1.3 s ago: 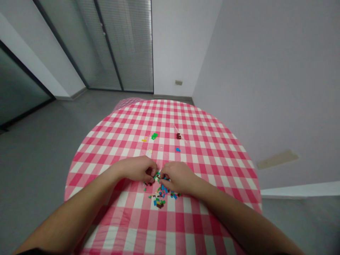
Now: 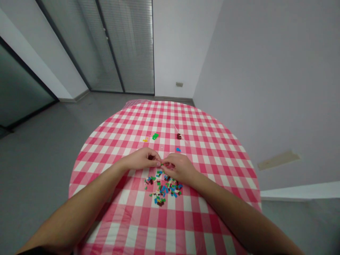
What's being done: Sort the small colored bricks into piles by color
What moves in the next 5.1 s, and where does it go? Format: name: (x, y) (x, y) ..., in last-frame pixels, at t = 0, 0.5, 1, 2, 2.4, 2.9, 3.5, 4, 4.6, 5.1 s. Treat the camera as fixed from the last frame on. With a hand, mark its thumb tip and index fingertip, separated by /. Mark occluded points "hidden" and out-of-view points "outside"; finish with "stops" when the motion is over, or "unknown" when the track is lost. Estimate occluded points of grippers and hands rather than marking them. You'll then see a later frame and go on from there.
small green brick: (161, 164) (151, 140) (153, 140) stops
small brown brick: hidden hidden hidden hidden (170, 177) (185, 138) (183, 140) (183, 138) stops
left hand: (160, 166)/(161, 167) (150, 140)/(151, 142) (153, 141)/(153, 143) (151, 145)/(156, 145) (151, 145)/(156, 145) (151, 146)/(156, 147) (151, 146)/(155, 148) (152, 148)/(156, 150) (153, 159)/(160, 162) (143, 184)/(145, 182)
right hand: (162, 167)/(162, 166) (168, 156)/(165, 154) (168, 156)/(164, 155) (172, 174)/(167, 176) (174, 178)/(170, 181) (187, 140)/(185, 139) (185, 141)/(183, 139) (184, 139)/(183, 139) (187, 143)/(181, 140) (183, 142)/(179, 140)

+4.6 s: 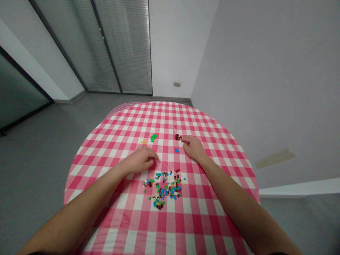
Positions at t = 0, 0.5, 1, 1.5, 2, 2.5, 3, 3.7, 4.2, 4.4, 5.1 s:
small brown brick: (177, 171) (177, 171) (177, 171) (177, 171) (187, 140) (185, 142) (184, 142) (182, 141) (181, 140) stops
left hand: (151, 161)/(158, 164) (142, 188)/(143, 185) (154, 186)/(151, 185) (158, 183)/(151, 184) (158, 182)/(151, 183) (159, 182)/(149, 183) (160, 182)/(150, 183) (160, 181)/(149, 181) (159, 181)/(149, 181) (159, 181)/(149, 181) (156, 180)/(150, 182)
right hand: (185, 143)/(180, 141) (182, 143)/(178, 141) (177, 171)/(174, 173) (179, 173)/(177, 174) (186, 141)/(186, 142) (186, 142)/(184, 143) (185, 142)/(185, 143) (184, 142)/(182, 144) (184, 141)/(181, 142) stops

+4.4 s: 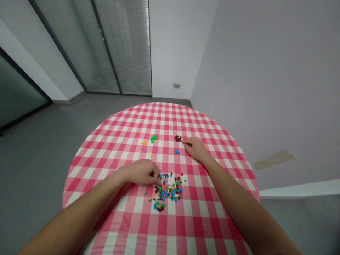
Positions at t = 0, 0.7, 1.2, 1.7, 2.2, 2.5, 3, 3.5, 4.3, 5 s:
tiny brown brick: hidden hidden hidden hidden hidden hidden hidden (166, 181) (168, 172) (169, 157)
left hand: (160, 183)/(150, 183) (157, 182)/(150, 184) (151, 175)/(152, 172) (157, 176)/(158, 174) (157, 177)/(156, 177) (155, 177)/(154, 179) (154, 177)/(153, 180) stops
right hand: (185, 144)/(181, 143) (185, 144)/(181, 141) (182, 146)/(178, 144) (167, 176)/(164, 175) (168, 178)/(165, 180) (167, 175)/(164, 178) (168, 181)/(163, 180) (167, 183)/(167, 182) (171, 174)/(168, 176) (173, 156)/(171, 157)

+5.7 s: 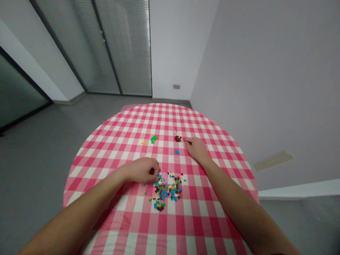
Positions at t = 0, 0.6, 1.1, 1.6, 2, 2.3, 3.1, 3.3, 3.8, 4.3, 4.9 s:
tiny dark brown brick: (168, 174) (168, 174) (168, 174) (168, 174) (167, 172) (165, 167) (184, 140) (184, 141) (182, 142) (181, 141) (184, 142)
left hand: (154, 178)/(151, 179) (154, 178)/(151, 178) (154, 180)/(152, 180) (153, 183)/(155, 180) (152, 184)/(154, 179) (153, 185)/(155, 180) (152, 182)/(154, 180) stops
right hand: (186, 141)/(184, 142) (187, 141)/(184, 137) (188, 142)/(183, 137) (175, 153)/(173, 153) (170, 173)/(170, 177) (168, 167)/(167, 169) (187, 141)/(183, 140) (187, 141)/(182, 138) (183, 146)/(180, 144) (185, 142)/(180, 140) (187, 141)/(184, 143)

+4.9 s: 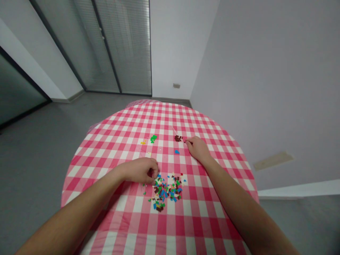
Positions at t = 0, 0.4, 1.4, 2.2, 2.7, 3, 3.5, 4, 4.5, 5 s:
small cream brick: hidden hidden hidden (158, 180) (163, 159) (163, 159) (164, 158) (145, 158) (145, 155) (147, 153)
small white brick: hidden hidden hidden hidden (165, 160) (165, 160) (165, 159) (171, 166) (171, 168) (166, 159)
left hand: (151, 182)/(153, 181) (152, 182)/(153, 181) (153, 182)/(151, 181) (155, 181)/(151, 180) (162, 159)/(162, 160) (163, 160)/(162, 159) (165, 159)/(164, 160) (142, 160)/(145, 163) (143, 156)/(144, 159) (145, 155)/(147, 158)
right hand: (187, 141)/(185, 143) (186, 142)/(183, 142) (184, 175)/(180, 176) (174, 173)/(170, 175) (165, 162)/(165, 162) (164, 162)/(164, 162) (165, 159)/(164, 161) (172, 165)/(170, 169) (173, 169)/(173, 173) (167, 162)/(167, 164)

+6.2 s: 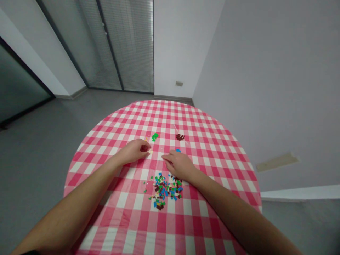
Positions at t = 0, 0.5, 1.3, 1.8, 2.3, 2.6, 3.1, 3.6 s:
small blue brick: hidden hidden hidden hidden (170, 175) (169, 174) (182, 148) (184, 150)
left hand: (148, 152)/(150, 151) (150, 152)/(151, 153) (152, 152)/(154, 152) (158, 154)/(159, 156) (157, 153)/(157, 156) (157, 153)/(157, 155) (161, 165)/(162, 168) (159, 177)/(162, 178)
right hand: (166, 161)/(163, 159) (166, 162)/(161, 157) (166, 162)/(160, 155) (171, 160)/(165, 157) (170, 177)/(172, 175) (173, 173)/(171, 175) (182, 150)/(182, 148) (187, 151)/(183, 148)

